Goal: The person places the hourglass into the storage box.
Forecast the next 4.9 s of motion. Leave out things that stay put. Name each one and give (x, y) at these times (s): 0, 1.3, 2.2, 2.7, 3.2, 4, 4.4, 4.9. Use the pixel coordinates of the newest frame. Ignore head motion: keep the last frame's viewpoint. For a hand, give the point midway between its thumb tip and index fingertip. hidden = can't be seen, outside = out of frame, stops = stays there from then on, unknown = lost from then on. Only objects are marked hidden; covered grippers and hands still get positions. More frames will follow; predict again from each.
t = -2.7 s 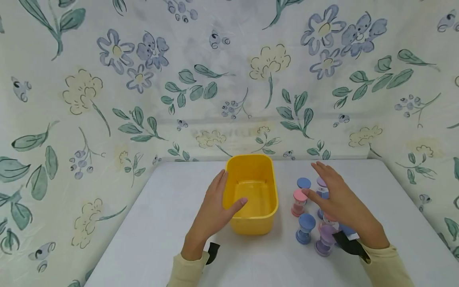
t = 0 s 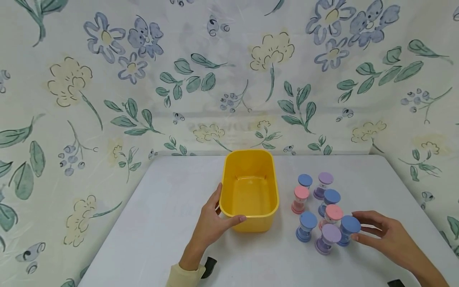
blue hourglass: (347, 230) (351, 227) (359, 217) (357, 211) (354, 206) (331, 188) (320, 181) (307, 172)
right hand: (335, 222) (341, 218) (349, 206) (348, 200) (344, 193) (323, 175) (310, 168) (296, 158)

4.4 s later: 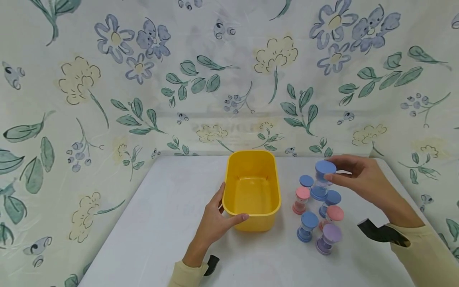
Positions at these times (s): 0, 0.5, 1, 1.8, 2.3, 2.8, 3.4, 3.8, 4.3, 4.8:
blue hourglass: (322, 180) (310, 171) (297, 163) (274, 153) (260, 150) (250, 153) (245, 160) (242, 166) (240, 174) (241, 175)
right hand: (312, 169) (298, 159) (285, 150) (262, 143) (248, 140) (237, 144) (231, 152) (230, 160) (231, 169) (229, 171)

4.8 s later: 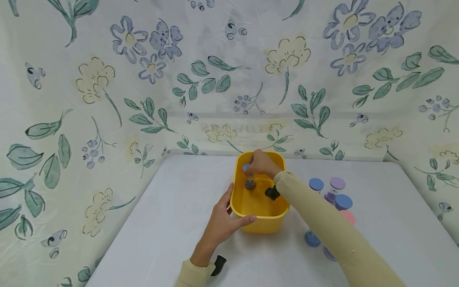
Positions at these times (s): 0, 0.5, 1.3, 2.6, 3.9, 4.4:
right hand: (238, 172) (236, 170) (246, 150) (336, 169) (335, 198) (333, 200)

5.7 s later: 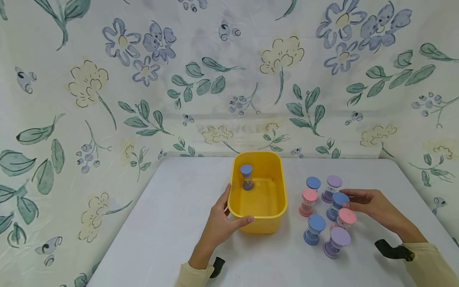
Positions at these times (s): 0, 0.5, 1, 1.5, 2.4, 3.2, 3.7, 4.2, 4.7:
blue hourglass: (337, 206) (340, 205) (347, 199) (351, 193) (338, 180) (309, 170) (290, 167) (275, 163) (263, 163)
right hand: (328, 197) (330, 196) (339, 189) (343, 182) (331, 168) (299, 158) (279, 154) (263, 152) (250, 152)

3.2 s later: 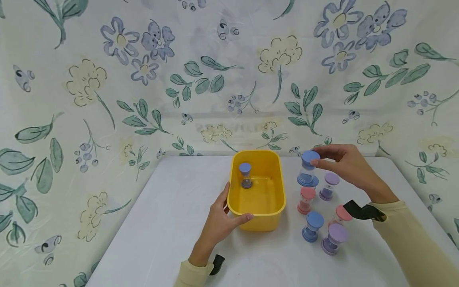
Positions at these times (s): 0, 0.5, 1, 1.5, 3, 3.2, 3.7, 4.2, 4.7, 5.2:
blue hourglass: (308, 168) (288, 165) (273, 161) (262, 162) (245, 177) (245, 180) (244, 182) (244, 185) stops
right hand: (298, 156) (278, 153) (262, 150) (249, 151) (230, 170) (230, 173) (231, 178) (231, 182) stops

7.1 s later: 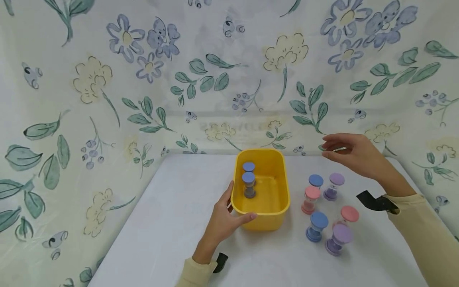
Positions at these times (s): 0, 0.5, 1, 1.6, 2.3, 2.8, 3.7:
purple hourglass: (334, 187) (334, 187) (334, 187) (332, 185) (338, 182) (335, 169) (317, 156)
right hand: (310, 148) (325, 156) (327, 169) (322, 179) (326, 174) (324, 160) (307, 145)

